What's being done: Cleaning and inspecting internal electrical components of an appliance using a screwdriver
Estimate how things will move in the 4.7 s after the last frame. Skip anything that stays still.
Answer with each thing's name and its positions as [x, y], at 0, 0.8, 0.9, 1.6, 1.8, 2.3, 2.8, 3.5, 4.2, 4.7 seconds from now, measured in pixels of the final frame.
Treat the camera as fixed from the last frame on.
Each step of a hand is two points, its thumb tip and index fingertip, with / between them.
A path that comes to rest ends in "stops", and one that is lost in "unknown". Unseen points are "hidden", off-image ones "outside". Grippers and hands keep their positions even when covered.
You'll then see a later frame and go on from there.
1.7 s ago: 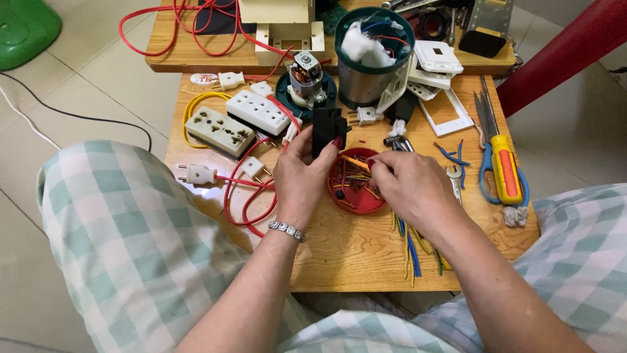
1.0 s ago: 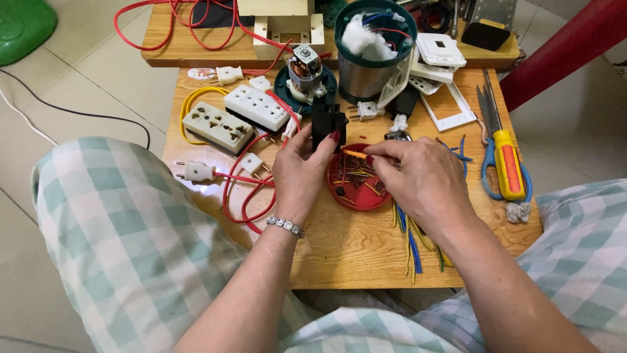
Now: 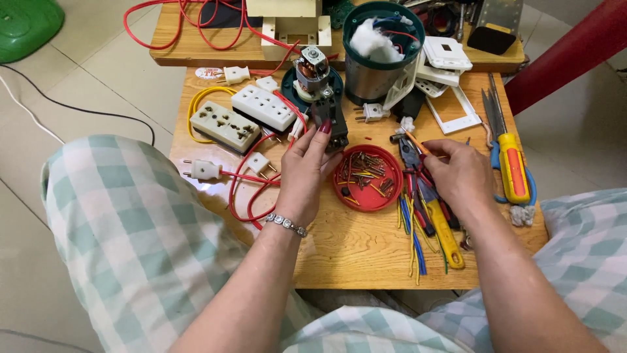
black circuit breaker: [330, 123] [335, 135] [335, 136] [336, 134] [336, 132] [338, 133] [326, 140] [336, 131] [338, 137] [336, 140]
small orange screwdriver: [417, 143] [430, 145] stops
red and black pliers: [417, 178] [416, 178] [415, 177] [425, 174] [424, 173] [426, 174] [425, 173] [423, 173] [451, 155] [452, 154]
left hand: [328, 125]/[320, 125] [327, 131]/[309, 116] [327, 131]/[309, 115] [325, 136]/[314, 115] [324, 135]/[313, 112] [325, 136]/[317, 109] [315, 128]/[316, 112] [321, 126]/[317, 104] [323, 131]/[318, 107] [320, 131]/[329, 118]
right hand: [430, 163]/[425, 149] [420, 183]/[423, 184] [419, 186]/[422, 185] [439, 176]/[443, 166] [439, 190]/[445, 171] [436, 182]/[443, 176] [434, 184]/[441, 175] [433, 183]/[440, 175] [464, 164]/[468, 159] [469, 168]/[477, 148]

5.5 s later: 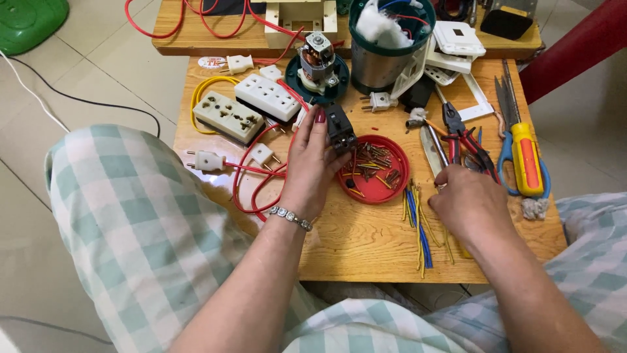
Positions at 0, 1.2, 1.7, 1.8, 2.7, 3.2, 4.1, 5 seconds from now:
yellow-handled knife: [437, 176] [447, 188] [452, 190] [452, 190] [453, 186] [450, 178] stops
left hand: [318, 113]/[315, 105] [324, 126]/[316, 107] [324, 126]/[315, 108] [324, 127]/[315, 107] [324, 122]/[315, 108] [324, 124]/[316, 109] stops
right hand: [435, 203]/[439, 188] [435, 211]/[437, 200] [453, 214]/[459, 221] [455, 220]/[458, 227] [457, 213]/[479, 207] [451, 220]/[455, 218] [435, 210]/[436, 218] [435, 203]/[438, 198]

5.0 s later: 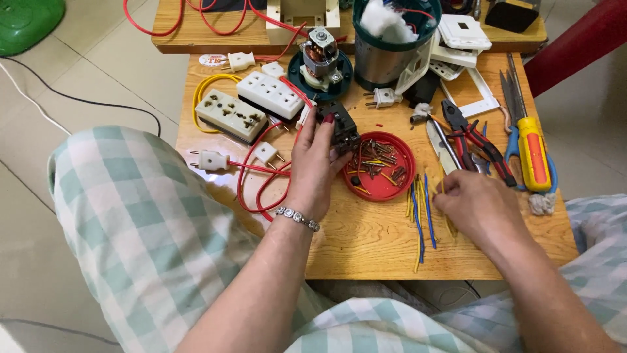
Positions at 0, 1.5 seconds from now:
right hand: [438, 201]/[442, 195] [433, 222]/[440, 219]

